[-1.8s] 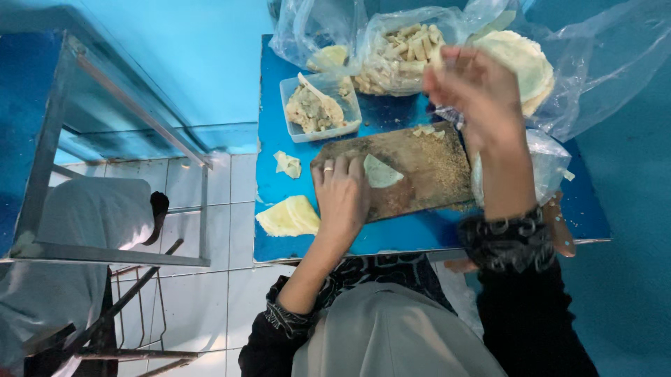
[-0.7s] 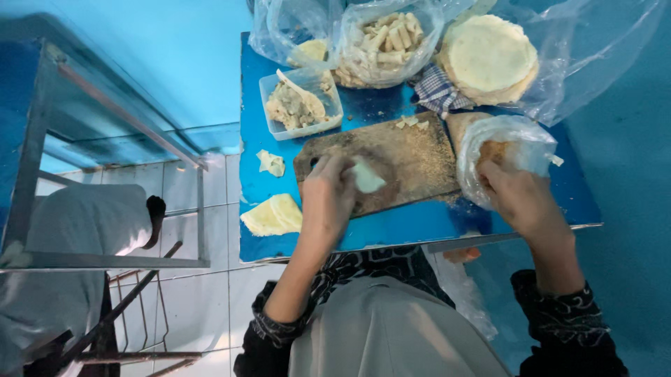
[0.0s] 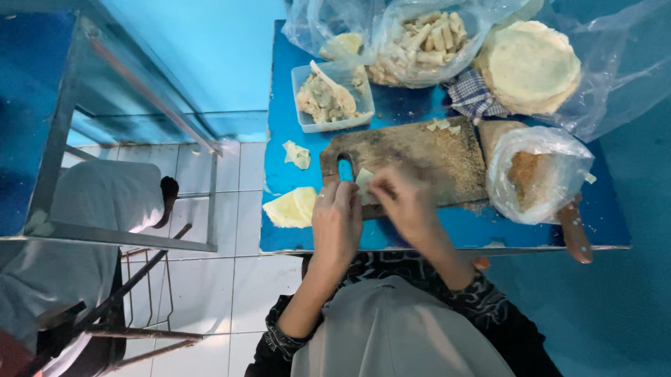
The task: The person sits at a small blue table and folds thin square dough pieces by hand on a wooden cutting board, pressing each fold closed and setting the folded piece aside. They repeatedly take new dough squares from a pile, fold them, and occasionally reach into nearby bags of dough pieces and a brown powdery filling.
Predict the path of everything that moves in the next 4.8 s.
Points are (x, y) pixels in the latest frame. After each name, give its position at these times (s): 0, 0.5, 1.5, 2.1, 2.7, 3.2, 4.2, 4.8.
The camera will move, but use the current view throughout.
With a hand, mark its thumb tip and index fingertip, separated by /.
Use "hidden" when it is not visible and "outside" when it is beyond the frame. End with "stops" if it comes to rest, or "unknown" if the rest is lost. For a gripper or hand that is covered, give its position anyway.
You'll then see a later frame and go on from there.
thin pale dough wrapper: (366, 186) (371, 187) (389, 187) (385, 183) (386, 181) stops
left hand: (355, 197)/(355, 189) (355, 196)/(352, 191) (372, 194)/(376, 173) (381, 192)/(375, 188) (378, 198)/(372, 190) (376, 188)/(373, 179) (375, 189)/(370, 179) (374, 196)/(373, 186)
right hand: (375, 189)/(378, 184) (392, 188)/(400, 177) (407, 190)/(405, 182) (398, 190)/(398, 180) (397, 198)/(391, 187) (391, 189)/(395, 175) (392, 192)/(395, 182) (389, 187)/(390, 177)

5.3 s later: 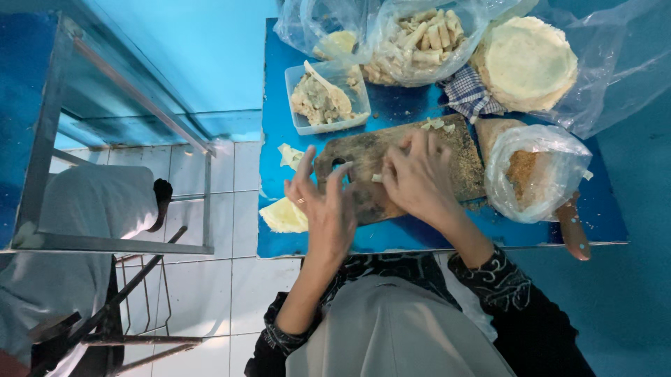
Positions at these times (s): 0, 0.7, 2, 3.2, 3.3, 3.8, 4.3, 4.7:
thin pale dough wrapper: (379, 178) (382, 160) hidden hidden hidden hidden hidden hidden
pile of yellow cut dough wrappers: (285, 216) (301, 210) (398, 176) (325, 192) (303, 194) (288, 194) stops
thin pale dough wrapper: hidden hidden hidden (386, 166) (410, 161) (409, 175) (375, 181) (363, 186)
left hand: (350, 189)/(348, 167) (291, 206)/(284, 193) (291, 202)/(278, 187) (325, 196)/(312, 171) (304, 200)/(289, 175) (347, 200)/(340, 175) (368, 187)/(373, 184) (344, 185)/(350, 185)
right hand: (386, 171)/(392, 164) (392, 162)/(392, 155) (411, 178)/(418, 168) (386, 170)/(389, 158) (411, 155)/(415, 142) (417, 168)/(411, 157) (378, 190)/(380, 179) (410, 171)/(398, 167)

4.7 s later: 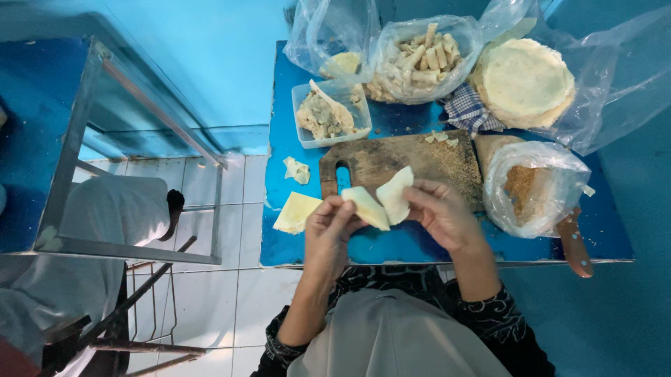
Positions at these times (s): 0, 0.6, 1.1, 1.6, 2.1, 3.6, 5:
thin pale dough wrapper: (395, 195) (368, 194) stops
thin pale dough wrapper: hidden hidden (390, 193) (364, 190) (359, 211) stops
thin pale dough wrapper: (366, 206) (335, 208) (330, 207) (300, 205) (339, 212) (360, 206) (329, 253)
left hand: (348, 205)/(353, 205) (340, 210)/(336, 212) (332, 209)/(331, 211) (304, 207)/(310, 211) (355, 226)/(351, 219) (370, 222)/(371, 201) (361, 231)/(363, 214)
right hand: (411, 192)/(400, 188) (379, 205)/(384, 182) (411, 188)/(401, 186) (372, 209)/(369, 195) (384, 215)/(384, 196) (401, 167)/(385, 146) (361, 145)/(342, 145)

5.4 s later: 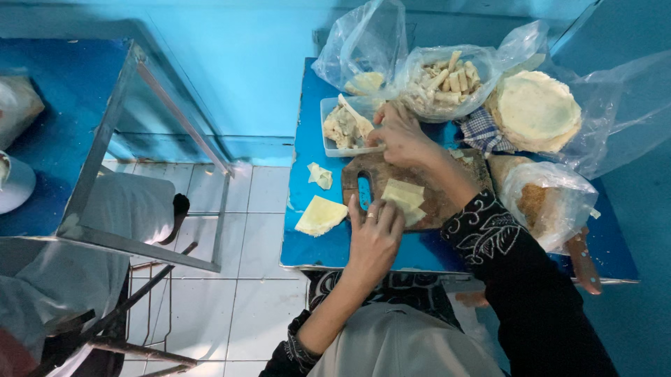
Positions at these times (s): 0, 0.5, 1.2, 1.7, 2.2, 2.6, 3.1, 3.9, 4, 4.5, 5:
left hand: (394, 227)/(396, 212) (393, 234)/(397, 212) (390, 249)/(393, 226) (388, 248)/(391, 225) (389, 251)/(392, 228) (388, 254)/(395, 229) (381, 247)/(398, 227) (382, 228)/(378, 226) (382, 226)/(378, 226) (384, 228)/(381, 228) (394, 228)/(395, 212)
right hand: (392, 151)/(374, 149) (406, 162)/(385, 154) (412, 239)/(401, 201) (403, 224)/(388, 189) (390, 199)/(391, 186) (429, 238)/(413, 213) (524, 234)/(526, 219) (439, 216)/(452, 209) (405, 221)/(414, 212) (422, 214)/(430, 205) (416, 222)/(423, 215)

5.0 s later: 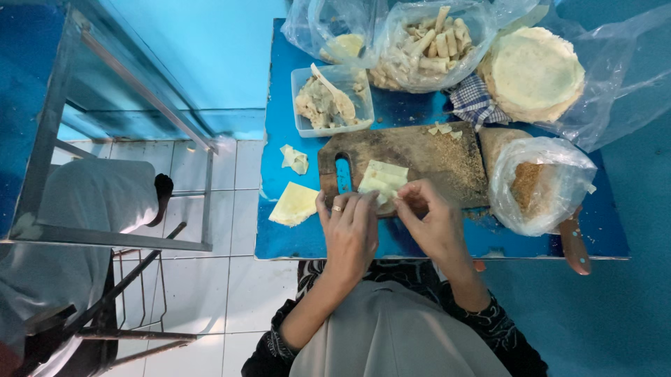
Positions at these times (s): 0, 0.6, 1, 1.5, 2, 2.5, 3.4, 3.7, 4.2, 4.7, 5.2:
thin pale dough wrapper: (384, 195) (376, 192) (373, 191) (373, 192) (372, 192) (371, 190) (368, 190) (363, 180) (368, 169) (437, 31) hidden
left hand: (373, 208)/(373, 192) (372, 204)/(368, 202) (367, 207)/(363, 204) (374, 208)/(363, 198) (365, 208)/(362, 198) (367, 194)/(359, 187) (364, 193)/(360, 185) (364, 194)/(350, 157) (364, 197)/(351, 163) (364, 193)/(354, 168) (359, 188)/(352, 178)
right hand: (397, 201)/(404, 193) (391, 201)/(390, 189) (391, 207)/(385, 195) (384, 201)/(387, 191) (382, 197)/(379, 186) (378, 190)/(383, 182) (372, 189)/(379, 180) (370, 172)/(376, 165) (370, 180)/(374, 161) (429, 40)/(458, 15) (539, 185)/(541, 171)

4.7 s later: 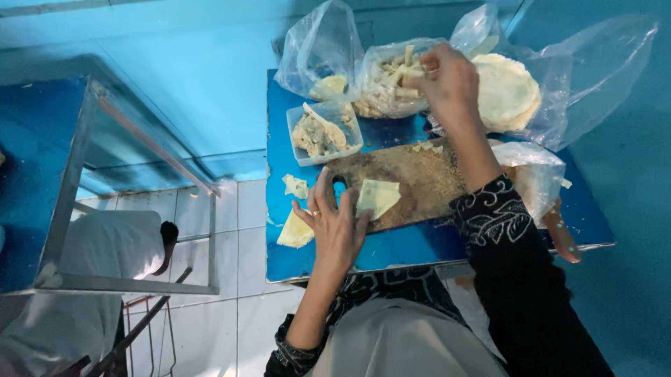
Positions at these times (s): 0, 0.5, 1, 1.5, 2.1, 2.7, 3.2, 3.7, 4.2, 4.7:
thin pale dough wrapper: (376, 200) (376, 200) (376, 200) (376, 200) (379, 193) (376, 194) (373, 194) (368, 190) stops
left hand: (368, 215)/(356, 193) (362, 211)/(355, 203) (368, 208)/(360, 209) (369, 206)/(364, 205) (373, 205)/(370, 205) (376, 202)/(372, 195) (368, 214)/(365, 208) (370, 197)/(361, 197) (363, 196)/(360, 192) (365, 196)/(365, 191)
right hand: (406, 80)/(427, 59) (521, 190)/(520, 178) (512, 200)/(500, 178) (433, 180)/(438, 173) (396, 193)/(405, 183) (391, 196)/(395, 189) (390, 205)/(381, 193) (378, 195)/(382, 186) (384, 202)/(382, 189) (377, 193)/(376, 180)

